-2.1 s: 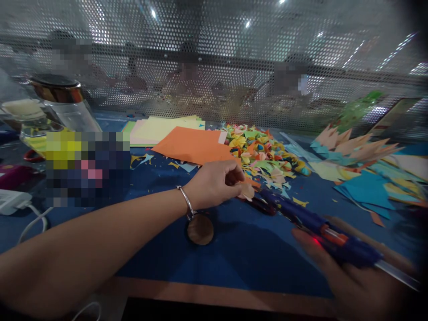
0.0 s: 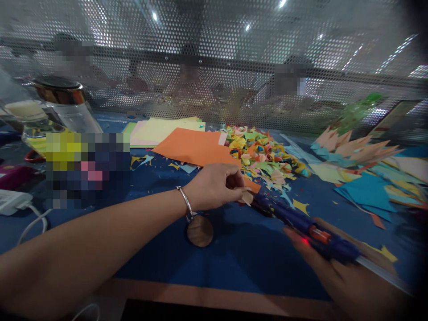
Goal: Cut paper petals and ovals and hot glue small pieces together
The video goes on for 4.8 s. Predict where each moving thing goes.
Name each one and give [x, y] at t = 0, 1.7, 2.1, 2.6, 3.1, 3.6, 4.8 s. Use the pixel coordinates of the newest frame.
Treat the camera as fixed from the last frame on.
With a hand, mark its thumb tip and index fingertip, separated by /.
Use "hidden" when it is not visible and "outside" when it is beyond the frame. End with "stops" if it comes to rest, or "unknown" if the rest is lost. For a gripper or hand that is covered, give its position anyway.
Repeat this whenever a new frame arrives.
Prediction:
dark blue hot glue gun: [308, 227] [329, 206] stops
small peach and orange paper petal: [247, 197] [246, 179] [249, 178] [241, 177] [233, 195] [234, 200] [234, 200]
dark-handled scissors: [261, 209] [261, 209] [261, 209] [261, 209] hidden hidden [256, 193]
left hand: [244, 193]/[242, 192] [238, 174]/[233, 174] [243, 177]/[236, 175] [240, 175]/[233, 175] [222, 158]/[221, 158] [207, 174]/[209, 174] [203, 170]/[209, 157]
right hand: [307, 243]/[283, 235] [338, 219]/[343, 210] [257, 183]/[255, 185] [245, 177]/[246, 186] [239, 191]/[235, 200] [242, 190]/[239, 199] [250, 200]/[257, 204]

